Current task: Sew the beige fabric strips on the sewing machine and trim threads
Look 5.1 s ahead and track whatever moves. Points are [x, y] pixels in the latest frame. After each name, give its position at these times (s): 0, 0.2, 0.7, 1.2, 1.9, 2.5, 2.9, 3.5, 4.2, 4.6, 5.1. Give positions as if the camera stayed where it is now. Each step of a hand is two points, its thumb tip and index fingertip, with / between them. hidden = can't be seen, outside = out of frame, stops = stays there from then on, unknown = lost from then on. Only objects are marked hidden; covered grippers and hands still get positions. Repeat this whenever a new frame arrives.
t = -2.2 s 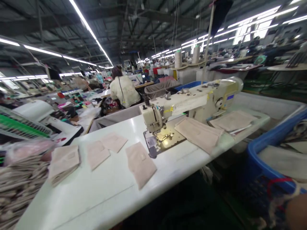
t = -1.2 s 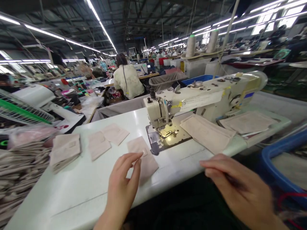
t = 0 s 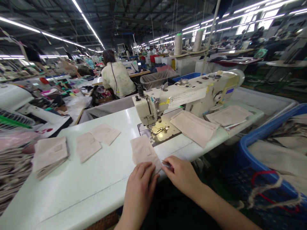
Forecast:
beige fabric piece: [145, 155] [145, 155] [140, 154] [136, 160] [135, 160] [135, 158] [141, 166] [148, 173] [149, 177] [145, 177] [147, 178]
red-handled thread snips: [167, 165] [167, 164] [173, 165] [171, 164] [162, 162] [170, 156] [159, 163] [163, 156] [157, 165] [162, 162] [161, 162]
left hand: [156, 173]/[157, 168] [154, 171]/[155, 173] [158, 164]/[161, 169] [155, 162]/[156, 167] [155, 161]/[155, 165] [151, 166]/[153, 166] [146, 164]/[145, 162] [146, 165]/[142, 171] [146, 167]/[142, 173] [134, 170]/[137, 168] [136, 172]/[137, 170]
right hand: [165, 166]/[164, 166] [165, 164]/[165, 166] [168, 163]/[167, 165] [167, 164]/[166, 162] [160, 163]/[160, 163] [167, 157]/[166, 153] [155, 163]/[152, 162] [156, 157]/[157, 163] [155, 166]/[154, 166] [160, 163]/[158, 159] [158, 163]/[156, 159]

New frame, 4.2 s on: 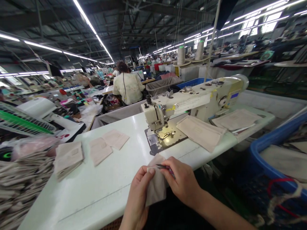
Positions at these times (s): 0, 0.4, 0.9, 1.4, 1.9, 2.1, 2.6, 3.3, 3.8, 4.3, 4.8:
beige fabric piece: [157, 181] [153, 181] [156, 182] [157, 183] [158, 182] [158, 182] [159, 180] [159, 179] [160, 180] [162, 181] [163, 179]
red-handled thread snips: [166, 168] [171, 165] [169, 165] [170, 165] [171, 164] [171, 164] [171, 163] [169, 165] [170, 164] stops
left hand: [155, 169]/[152, 175] [145, 172]/[147, 170] [146, 174]/[147, 173] [147, 175]/[147, 173] [148, 175]/[148, 173] [148, 174]/[148, 174] [150, 174]/[149, 177] [150, 173]/[149, 178] [151, 174]/[149, 179] [162, 172]/[159, 168] [163, 171]/[163, 166]
right hand: [164, 169]/[163, 168] [168, 166]/[166, 162] [167, 166]/[164, 162] [167, 166]/[165, 161] [168, 165]/[166, 161] [168, 166]/[166, 162] [169, 165]/[166, 160] [168, 168]/[164, 163] [169, 166]/[165, 161] [167, 168]/[165, 164] [171, 166]/[168, 162]

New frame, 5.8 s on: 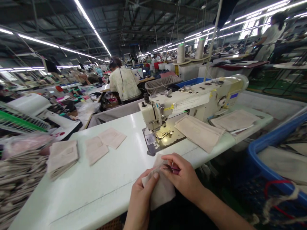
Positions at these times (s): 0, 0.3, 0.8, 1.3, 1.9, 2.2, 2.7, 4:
beige fabric piece: [162, 184] [163, 187] [156, 190] [157, 189] [156, 191] [151, 192] [152, 194] [148, 198]
red-handled thread snips: [171, 168] [173, 157] [168, 167] [169, 169] [170, 167] [170, 167] [169, 168] [171, 165]
left hand: [160, 173]/[160, 169] [158, 174]/[159, 172] [150, 176]/[152, 166] [151, 176]/[153, 166] [148, 178]/[152, 167] [143, 179]/[147, 170] [143, 180]/[147, 174] [142, 184]/[143, 176]
right hand: [163, 169]/[162, 164] [176, 154]/[174, 155] [166, 168]/[163, 163] [166, 169]/[162, 162] [169, 166]/[163, 162] [168, 169]/[163, 163] [168, 170]/[162, 164] [163, 176]/[160, 168]

